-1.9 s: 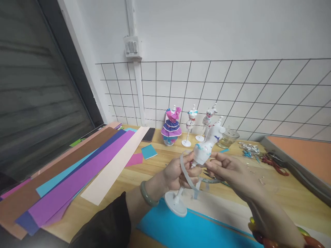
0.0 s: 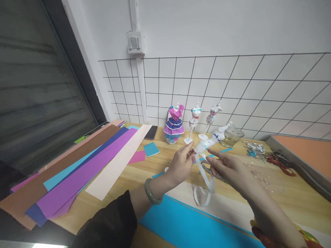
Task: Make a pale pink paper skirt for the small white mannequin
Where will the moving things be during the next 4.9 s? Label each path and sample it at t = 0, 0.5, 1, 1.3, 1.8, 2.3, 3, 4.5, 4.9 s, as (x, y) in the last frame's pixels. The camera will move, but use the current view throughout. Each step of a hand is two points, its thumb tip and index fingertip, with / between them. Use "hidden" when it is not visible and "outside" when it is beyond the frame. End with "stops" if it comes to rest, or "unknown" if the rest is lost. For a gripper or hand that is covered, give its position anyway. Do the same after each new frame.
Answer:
small white mannequin: (203, 147) (198, 142) (203, 143) (205, 145) (205, 145) (206, 145) (206, 147) (211, 143) (205, 145)
roll of white tape: (199, 195) (196, 190) (194, 181) (196, 182) (195, 184) (195, 183) (196, 183) (203, 184) (195, 184)
left hand: (197, 154)/(197, 141) (191, 149)/(193, 138) (202, 154)/(204, 149) (205, 155)/(202, 156) (204, 153)/(202, 153) (205, 156)/(201, 157) (204, 157)/(201, 159) (208, 167)/(213, 162) (200, 148)/(195, 145)
right hand: (204, 154)/(206, 162) (203, 159)/(205, 171) (205, 153)/(211, 167) (205, 152)/(210, 167) (206, 153)/(217, 171) (206, 153)/(216, 170) (208, 155)/(209, 163) (209, 149)/(209, 155) (203, 153)/(202, 155)

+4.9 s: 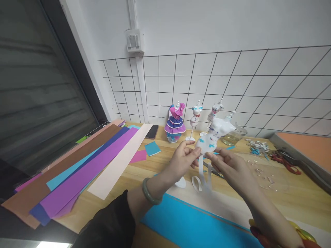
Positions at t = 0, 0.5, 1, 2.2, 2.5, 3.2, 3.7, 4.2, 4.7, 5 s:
small white mannequin: (207, 143) (204, 143) (203, 145) (204, 148) (202, 146) (199, 145) (204, 150) (206, 151) (207, 151) (208, 153)
roll of white tape: (197, 183) (196, 183) (196, 181) (197, 179) (205, 179) (207, 185) (206, 188) stops
left hand: (202, 147)/(197, 143) (199, 144)/(193, 145) (199, 145)/(193, 148) (201, 152)/(199, 155) (199, 154)/(201, 161) (197, 153)/(196, 155) (203, 158)/(202, 165) (204, 157)/(205, 164) (202, 155)/(205, 163) (202, 158)/(204, 166)
right hand: (205, 151)/(204, 153) (206, 155)/(200, 152) (207, 154)/(203, 151) (210, 157)/(206, 159) (212, 157)/(215, 161) (211, 165)/(209, 171) (210, 158)/(210, 167) (209, 157)/(209, 165) (208, 158)/(205, 152) (208, 160)/(209, 169)

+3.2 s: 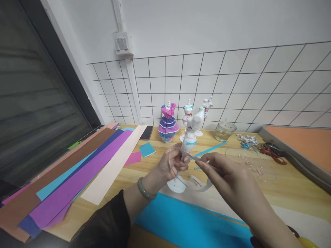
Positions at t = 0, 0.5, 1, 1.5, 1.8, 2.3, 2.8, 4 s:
small white mannequin: (189, 143) (193, 148) (195, 149) (196, 149) (197, 150) (197, 148) (200, 145) (197, 144)
left hand: (187, 152)/(187, 153) (193, 156)/(192, 163) (194, 154)/(195, 161) (192, 153)/(195, 161) (192, 156)/(195, 163) (192, 147)/(193, 153) (188, 144)/(190, 147) (194, 149)/(196, 146)
right hand: (199, 162)/(198, 168) (199, 155)/(200, 164) (197, 154)/(198, 162) (197, 155)/(195, 150) (196, 158)/(199, 166) (195, 155)/(200, 164) (199, 152)/(209, 163) (194, 151)/(196, 159)

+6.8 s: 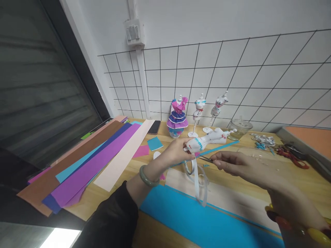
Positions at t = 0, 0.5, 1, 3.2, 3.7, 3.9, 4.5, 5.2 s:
small white mannequin: (196, 145) (199, 148) (201, 151) (196, 140) (194, 137) (192, 134) (193, 134) (197, 139)
roll of white tape: (190, 167) (192, 171) (194, 175) (196, 168) (210, 183) (215, 189) (220, 182) (225, 173)
yellow thread snips: (210, 160) (208, 162) (207, 164) (230, 170) stops
left hand: (197, 158)/(199, 151) (200, 165)/(203, 155) (203, 169)/(201, 160) (205, 161)/(199, 147) (205, 155)/(198, 144) (201, 150)/(196, 141) (193, 130)/(197, 139) (209, 152)/(200, 147)
right hand: (213, 162)/(209, 165) (208, 159)/(216, 172) (209, 162)/(216, 173) (211, 158)/(211, 166) (214, 161)/(226, 171) (224, 157)/(235, 169) unknown

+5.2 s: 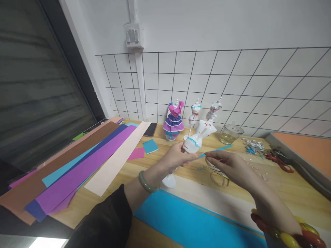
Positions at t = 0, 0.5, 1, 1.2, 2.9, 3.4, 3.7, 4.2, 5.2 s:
small white mannequin: (192, 143) (195, 146) (210, 144) (211, 143) (192, 127) (197, 130) (203, 134) (202, 133) (205, 135)
pale pink paper with blue trim: (233, 203) (233, 203) (233, 203) (233, 203) (225, 193) (227, 192) (231, 194) (235, 193) (235, 197)
left hand: (204, 156)/(196, 151) (205, 160)/(199, 152) (201, 157)/(194, 141) (196, 148)/(195, 150) (191, 137)/(190, 144) (204, 157)/(197, 146) (208, 161)/(201, 151) (195, 139)/(198, 149) (200, 145)/(196, 153)
right hand: (207, 159)/(203, 160) (206, 153)/(202, 147) (211, 145)/(214, 157) (213, 144)/(210, 147) unknown

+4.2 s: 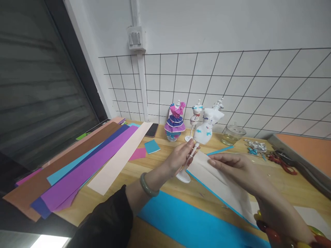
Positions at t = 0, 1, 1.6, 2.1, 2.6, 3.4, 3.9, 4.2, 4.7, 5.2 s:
small white mannequin: (203, 134) (206, 135) (208, 139) (208, 140) (209, 141) (210, 141) (210, 141) (210, 141) (210, 142) (207, 143)
left hand: (197, 139)/(200, 149) (201, 146)/(198, 154) (204, 148)/(204, 152) (201, 147)/(198, 156) (203, 146)/(201, 159) (207, 150)/(206, 157) (212, 162)/(208, 152) (215, 166)/(210, 154) (217, 166)/(208, 156) (204, 151)/(202, 155)
right hand: (208, 160)/(205, 165) (210, 157)/(210, 161) (208, 154)/(210, 160) (209, 153)/(211, 158) (210, 153)/(212, 158) (208, 151)/(211, 158) (208, 151)/(212, 158) (209, 150)/(212, 158) (207, 151)/(213, 159) (205, 152)/(209, 160)

